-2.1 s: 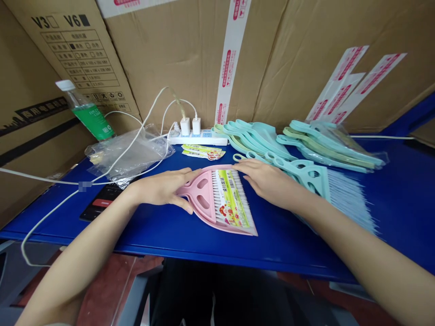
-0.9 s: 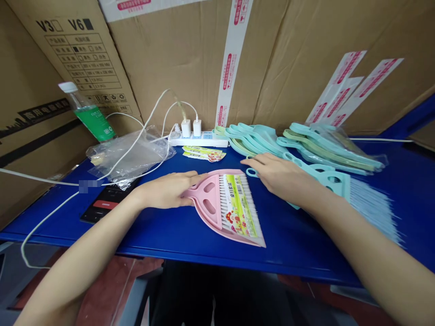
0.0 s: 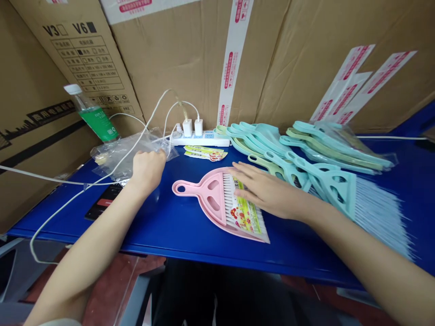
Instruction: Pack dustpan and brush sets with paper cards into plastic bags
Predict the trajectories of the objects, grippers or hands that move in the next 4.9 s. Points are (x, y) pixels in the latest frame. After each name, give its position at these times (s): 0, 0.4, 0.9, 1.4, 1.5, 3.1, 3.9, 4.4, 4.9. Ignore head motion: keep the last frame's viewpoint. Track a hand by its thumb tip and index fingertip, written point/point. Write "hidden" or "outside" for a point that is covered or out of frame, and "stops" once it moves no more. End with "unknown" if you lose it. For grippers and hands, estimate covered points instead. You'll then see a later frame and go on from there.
pink dustpan and brush set: (223, 200) (223, 200) (224, 206) (225, 204) (220, 201) (248, 175) (241, 183) (239, 184) (235, 184)
yellow-green printed paper card: (245, 208) (242, 204) (244, 213) (244, 212) (240, 209) (271, 173) (261, 181) (260, 183) (257, 183)
clear plastic bag: (136, 162) (152, 167) (152, 179) (163, 182) (163, 182) (165, 188) (173, 194) (172, 194) (180, 191)
left hand: (164, 163)/(166, 160) (164, 176)/(173, 179) (175, 192)/(172, 194) (200, 194)/(206, 184) (199, 189)/(203, 184) (193, 191)/(196, 175) (181, 186)/(173, 192) (181, 179)/(179, 182) (192, 175)/(187, 181)
right hand: (232, 191)/(223, 173) (247, 173)/(228, 166) (244, 172)/(235, 178) (245, 168)/(236, 176) (244, 164)/(233, 166) (265, 169)/(256, 150) (255, 177)/(247, 159) (253, 179)/(244, 160) (251, 180)/(241, 160)

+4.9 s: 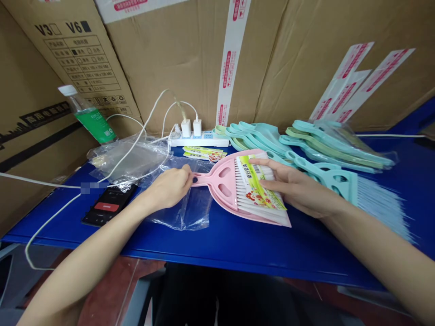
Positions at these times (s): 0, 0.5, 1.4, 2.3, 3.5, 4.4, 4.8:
pink dustpan and brush set: (236, 186) (232, 186) (228, 186) (215, 187) (200, 186) (191, 186) (194, 181)
yellow-green printed paper card: (258, 184) (253, 184) (252, 184) (237, 188) (231, 192) (229, 195) (230, 187)
clear plastic bag: (179, 194) (196, 191) (192, 189) (192, 189) (198, 190) (198, 190) (204, 193)
left hand: (191, 176)/(187, 183) (209, 175)/(208, 180) (169, 176)/(171, 182) (172, 175)/(171, 183) (164, 171)/(153, 177) (154, 165)/(154, 168) (194, 190)/(212, 191)
right hand: (252, 181)/(241, 161) (249, 181)/(240, 162) (246, 184)/(236, 166) (236, 186)/(226, 169) (234, 193)/(223, 178) (236, 199)/(220, 185) (238, 192)/(224, 172)

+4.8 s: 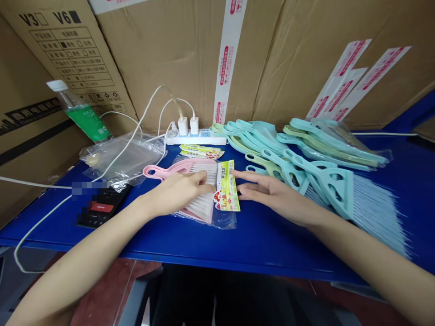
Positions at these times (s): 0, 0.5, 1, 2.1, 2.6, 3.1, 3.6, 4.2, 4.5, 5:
yellow-green printed paper card: (226, 187) (225, 185) (225, 184) (224, 189) (225, 190) (232, 189) (231, 188) (219, 195) (218, 197) (215, 192)
left hand: (190, 190)/(209, 190) (196, 189)/(208, 195) (200, 190)/(206, 200) (202, 191)/(206, 202) (206, 191)/(208, 202) (208, 192)/(207, 202) (206, 191)/(207, 202) (206, 191)/(208, 201) (205, 191)/(208, 201) (202, 190)/(206, 201)
right hand: (235, 191)/(221, 171) (241, 182)/(225, 168) (236, 190)/(221, 182) (230, 194)/(215, 177) (231, 192)/(213, 176) (237, 185)/(221, 173) (237, 186)/(221, 172) (232, 195)/(210, 188) (229, 208)/(212, 200) (228, 205)/(226, 211)

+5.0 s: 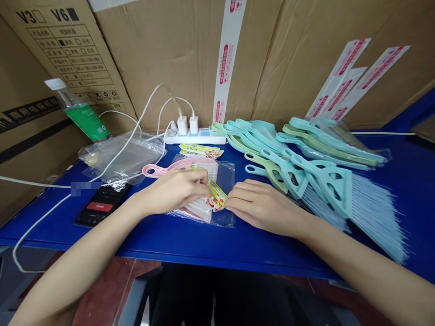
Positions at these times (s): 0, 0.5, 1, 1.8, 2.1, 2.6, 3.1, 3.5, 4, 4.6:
yellow-green printed paper card: (214, 191) (217, 182) (214, 183) (204, 191) (204, 192) (205, 191) (203, 189) stops
left hand: (201, 189)/(206, 200) (202, 190)/(207, 200) (205, 191)/(208, 200) (211, 197)/(211, 203) (211, 198)/(215, 202) (213, 199)/(213, 204) (197, 184)/(202, 188) (185, 179)/(191, 182) (183, 178)/(191, 179) (190, 187)/(202, 192)
right hand: (227, 205)/(226, 210) (229, 199)/(229, 205) (220, 209)/(215, 211) (217, 216)/(200, 198) (214, 222)/(201, 196) (216, 218)/(203, 194) (218, 215)/(203, 192) (219, 211)/(207, 193) (217, 212)/(204, 190) (219, 214)/(206, 188)

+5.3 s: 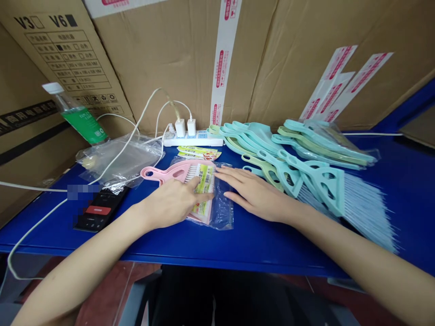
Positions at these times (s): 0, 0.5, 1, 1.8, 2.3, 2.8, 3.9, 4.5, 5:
pink dustpan and brush set: (187, 184) (187, 185) (191, 185) (206, 178) (206, 177) (209, 177) stops
clear plastic bag: (198, 194) (198, 197) (198, 198) (209, 191) (211, 190) (214, 190) (211, 184) stops
left hand: (189, 199)/(212, 196) (195, 215)/(213, 207) (200, 234)/(215, 229) (172, 211)/(178, 228) (168, 209)/(183, 221) (170, 221)/(182, 232) (189, 197)/(184, 205) (193, 196)/(184, 200) (191, 188)/(182, 193)
right hand: (225, 191)/(210, 178) (227, 178)/(210, 179) (236, 179)/(222, 185) (236, 187)/(236, 191) (236, 193)/(243, 194) (238, 201)/(248, 200) (233, 199)/(232, 210) (232, 197)/(240, 205) (234, 192)/(227, 188)

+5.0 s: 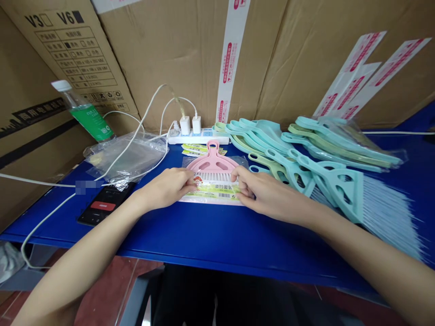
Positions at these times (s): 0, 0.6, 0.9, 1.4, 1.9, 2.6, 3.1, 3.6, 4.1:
pink dustpan and brush set: (214, 174) (214, 174) (215, 174) (214, 175) (216, 182) stops
yellow-green printed paper card: (214, 191) (214, 191) (215, 191) (214, 192) (218, 202) stops
clear plastic bag: (215, 180) (215, 180) (215, 180) (215, 181) (218, 189) stops
left hand: (195, 187)/(186, 192) (182, 184)/(185, 181) (183, 185)/(185, 185) (181, 187)/(186, 189) (181, 195)/(183, 198) (208, 203)/(202, 204) (205, 196)/(219, 200) (203, 198)/(217, 200) (201, 198)/(211, 203)
right hand: (239, 192)/(232, 188) (248, 192)/(235, 183) (251, 190)/(240, 188) (247, 190)/(240, 187) (247, 198)/(231, 194) (232, 201)/(240, 206) (234, 193)/(228, 201) (237, 196)/(230, 207) (243, 194)/(235, 208)

